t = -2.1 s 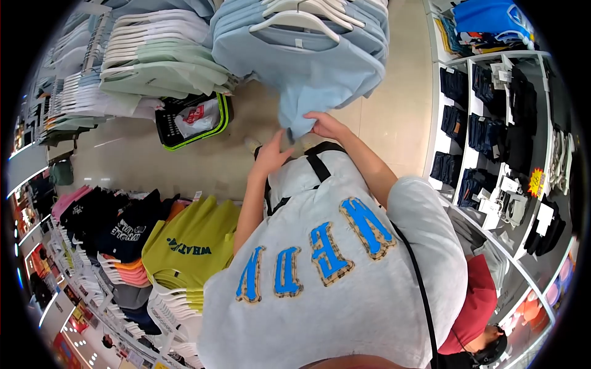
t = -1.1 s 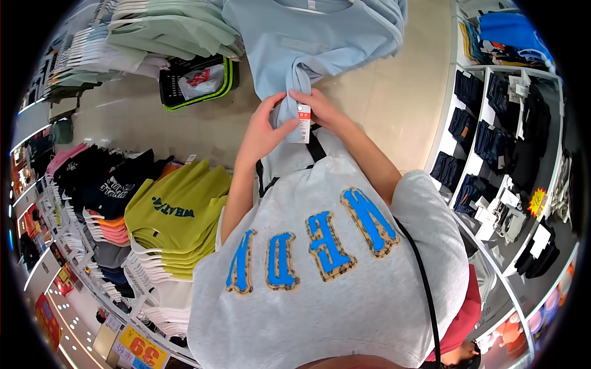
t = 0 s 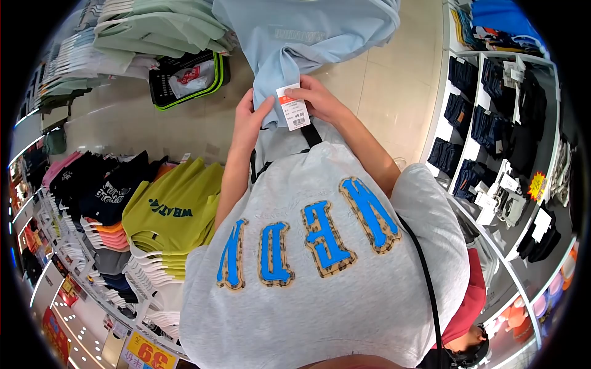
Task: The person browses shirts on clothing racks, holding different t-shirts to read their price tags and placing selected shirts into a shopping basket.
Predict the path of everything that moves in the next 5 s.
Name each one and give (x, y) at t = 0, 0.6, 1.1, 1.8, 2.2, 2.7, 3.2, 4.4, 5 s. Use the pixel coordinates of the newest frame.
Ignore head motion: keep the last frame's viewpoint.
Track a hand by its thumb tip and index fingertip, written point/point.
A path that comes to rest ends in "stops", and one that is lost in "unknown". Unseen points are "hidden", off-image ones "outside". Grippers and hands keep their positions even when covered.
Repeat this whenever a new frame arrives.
light blue t-shirt: (295, 37) (293, 35) (289, 38) (292, 36) (294, 35) (294, 36) (243, 41) (97, 167) (97, 167)
left hand: (268, 96)/(271, 89) (259, 93)/(265, 86) (258, 96)/(264, 88) (261, 93)/(267, 85) (263, 91)/(268, 85) (265, 90)/(270, 87) (278, 100)/(269, 86) (191, 130)/(196, 121) (141, 204)/(143, 194)
right hand: (287, 92)/(280, 87) (285, 91)/(276, 87) (283, 95)/(276, 97) (286, 89)/(279, 96) (287, 87)/(280, 95) (287, 87)/(282, 97) (295, 78)/(291, 88) (253, 90)/(258, 94) (172, 121)/(176, 114)

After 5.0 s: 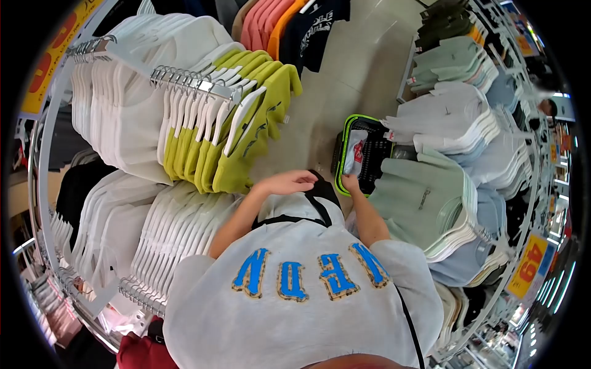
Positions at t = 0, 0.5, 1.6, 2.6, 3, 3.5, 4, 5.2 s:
lime green printed t-shirt: (259, 129) (270, 117) (276, 139) (292, 170) (301, 175) (306, 179) stops
left hand: (312, 187)/(316, 181) (300, 126)/(303, 125) (327, 186)/(310, 182) (323, 210)/(319, 201) (337, 216)/(328, 209) (355, 210)/(348, 201) (353, 212)/(354, 201) unknown
right hand: (341, 175)/(344, 178) (294, 104)/(295, 96) (306, 157)/(301, 164) (336, 201)/(332, 202) (333, 188)/(326, 193) (345, 201)/(332, 197) (349, 199)/(336, 193) (351, 197)/(338, 191)

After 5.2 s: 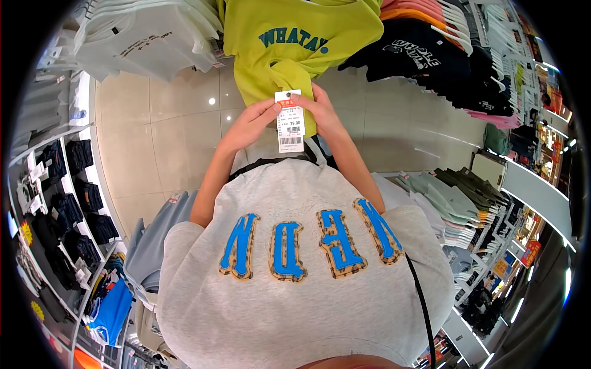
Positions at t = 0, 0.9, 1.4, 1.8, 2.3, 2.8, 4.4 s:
right hand: (293, 96)/(290, 84) (293, 95)/(290, 84) (293, 95)/(290, 84) (295, 96)/(291, 85) (296, 99)/(292, 87) (299, 101)/(295, 89) (333, 131)/(333, 133)

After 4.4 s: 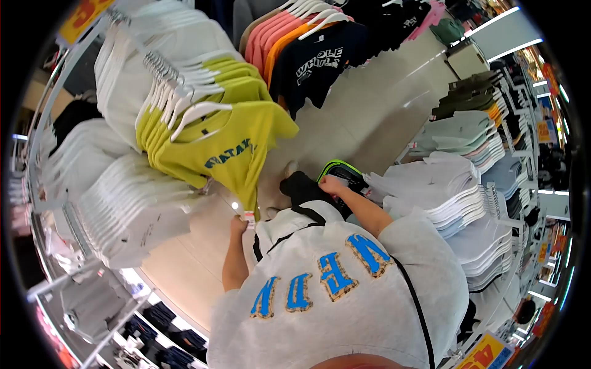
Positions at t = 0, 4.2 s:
lime green printed t-shirt: (231, 150) (241, 126)
navy WHOLE FAMILY t-shirt: (319, 66) (334, 65)
right hand: (320, 187)/(323, 187) (363, 82)/(360, 86)

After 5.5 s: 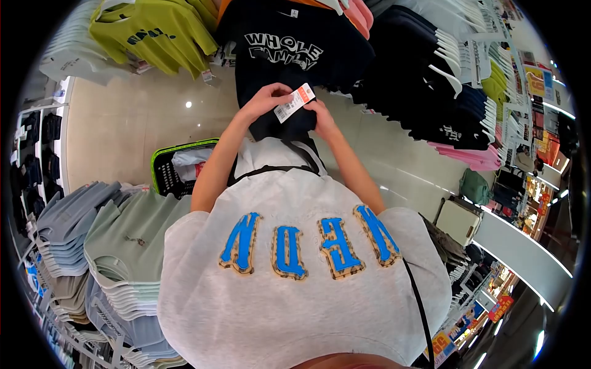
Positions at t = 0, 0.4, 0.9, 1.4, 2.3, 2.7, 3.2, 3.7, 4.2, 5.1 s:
left hand: (290, 95)/(289, 93) (300, 121)/(303, 117) (300, 129)/(303, 126) (297, 132)/(300, 131) (298, 134)/(301, 132) (298, 135)/(301, 132) (296, 139)/(302, 133) (294, 142)/(303, 133) (294, 140)/(302, 133) (298, 131)/(306, 124)
right hand: (306, 105)/(298, 99) (306, 100)/(297, 102) (301, 103)/(297, 107) (299, 98)/(295, 105) (301, 98)/(296, 105) (300, 99)/(296, 110) (300, 99)/(297, 109) (299, 98)/(297, 109) (304, 95)/(295, 106) (306, 104)/(299, 102)

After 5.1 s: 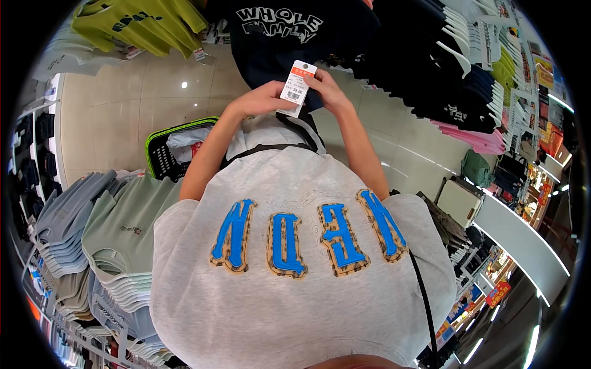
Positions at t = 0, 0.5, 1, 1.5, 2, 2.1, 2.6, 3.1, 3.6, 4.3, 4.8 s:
left hand: (295, 106)/(304, 98) (292, 103)/(293, 77) (297, 102)/(291, 73) (300, 104)/(289, 73) (298, 102)/(288, 69) (297, 102)/(288, 69) (292, 98)/(286, 62) (289, 96)/(290, 59) (285, 92)/(284, 57) (272, 78)/(277, 55) (270, 79)/(275, 57)
right hand: (303, 76)/(296, 74) (302, 77)/(296, 74) (300, 83)/(296, 74) (305, 92)/(299, 72) (303, 94)/(297, 72) (303, 94)/(297, 73) (300, 91)/(295, 71) (298, 89)/(293, 72) (304, 88)/(296, 70) stops

